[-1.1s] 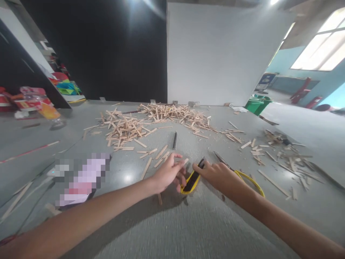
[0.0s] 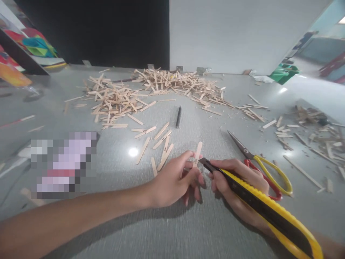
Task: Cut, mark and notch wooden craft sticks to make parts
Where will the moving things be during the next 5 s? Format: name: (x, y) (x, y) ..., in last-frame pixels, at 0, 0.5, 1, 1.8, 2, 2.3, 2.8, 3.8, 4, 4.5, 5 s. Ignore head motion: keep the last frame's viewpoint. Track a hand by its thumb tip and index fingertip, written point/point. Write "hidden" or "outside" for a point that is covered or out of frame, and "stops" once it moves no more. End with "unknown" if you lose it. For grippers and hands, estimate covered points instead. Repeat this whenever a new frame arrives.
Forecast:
yellow and black utility knife: hidden hidden (258, 215) (252, 220) (254, 221) (256, 218) (251, 213) (247, 222) (239, 222) (247, 219) (248, 217)
left hand: (206, 167)/(202, 168) (207, 167)/(200, 171) (207, 169)/(201, 171) (208, 171)/(200, 171) (206, 169)/(199, 172) (206, 169)/(200, 169) (207, 168)/(201, 170) (202, 173)/(201, 171) (202, 171)/(200, 165) (200, 165)/(201, 160) (200, 165)/(203, 162)
right hand: (214, 172)/(211, 170) (211, 173)/(208, 170) (209, 175)/(206, 173) (209, 176)/(207, 174) (208, 176)/(206, 174) (210, 177)/(209, 173) (209, 175)/(207, 172) (206, 179)/(203, 175) (205, 182)/(199, 178) (208, 182)/(204, 176) (209, 181)/(206, 173)

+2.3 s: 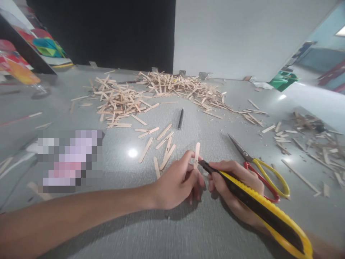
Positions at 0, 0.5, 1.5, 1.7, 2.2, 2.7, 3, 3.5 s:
yellow and black utility knife: (254, 206) (250, 203) (247, 212) (239, 212) (247, 209) (248, 208) (246, 207) (198, 188)
wooden craft stick: (197, 156) (197, 155) (195, 156) (194, 155) (194, 154) (197, 153) (196, 149) (214, 146)
left hand: (208, 168)/(202, 169) (208, 168)/(202, 169) (204, 172)/(202, 171) (204, 170)/(202, 165) (202, 165)/(203, 160) (202, 165)/(205, 162) (198, 159)/(199, 156) (207, 144)/(203, 147)
right hand: (211, 177)/(211, 173) (210, 175)/(209, 172) (207, 179)/(205, 174) (206, 181)/(201, 177) (209, 181)/(206, 174) (210, 180)/(207, 172) (212, 173)/(208, 165) (266, 170)/(265, 178)

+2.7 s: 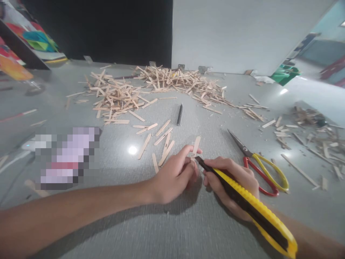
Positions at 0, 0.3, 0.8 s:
yellow and black utility knife: (247, 204) (246, 203) (196, 184)
wooden craft stick: (195, 149) (195, 144) (213, 140)
left hand: (200, 160)/(203, 157) (197, 154)/(198, 152) (205, 139)/(201, 142)
right hand: (209, 175)/(206, 168) (211, 168)/(207, 160) (265, 165)/(264, 173)

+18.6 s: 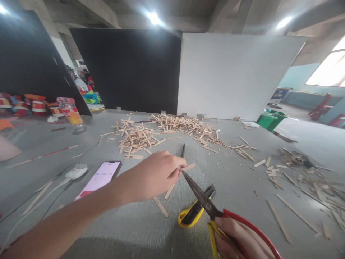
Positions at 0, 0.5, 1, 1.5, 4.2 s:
scissors with red and yellow handles: (217, 216) (209, 213) (209, 213) (210, 214) hidden
wooden craft stick: (186, 168) (185, 171) (183, 172) (185, 171) (195, 167)
left hand: (178, 169)/(178, 181) (177, 178)/(177, 182) (176, 183)/(175, 184) (179, 186)/(178, 185) (198, 180)/(198, 177)
right hand: (218, 219)/(233, 258) (210, 212)/(225, 249) stops

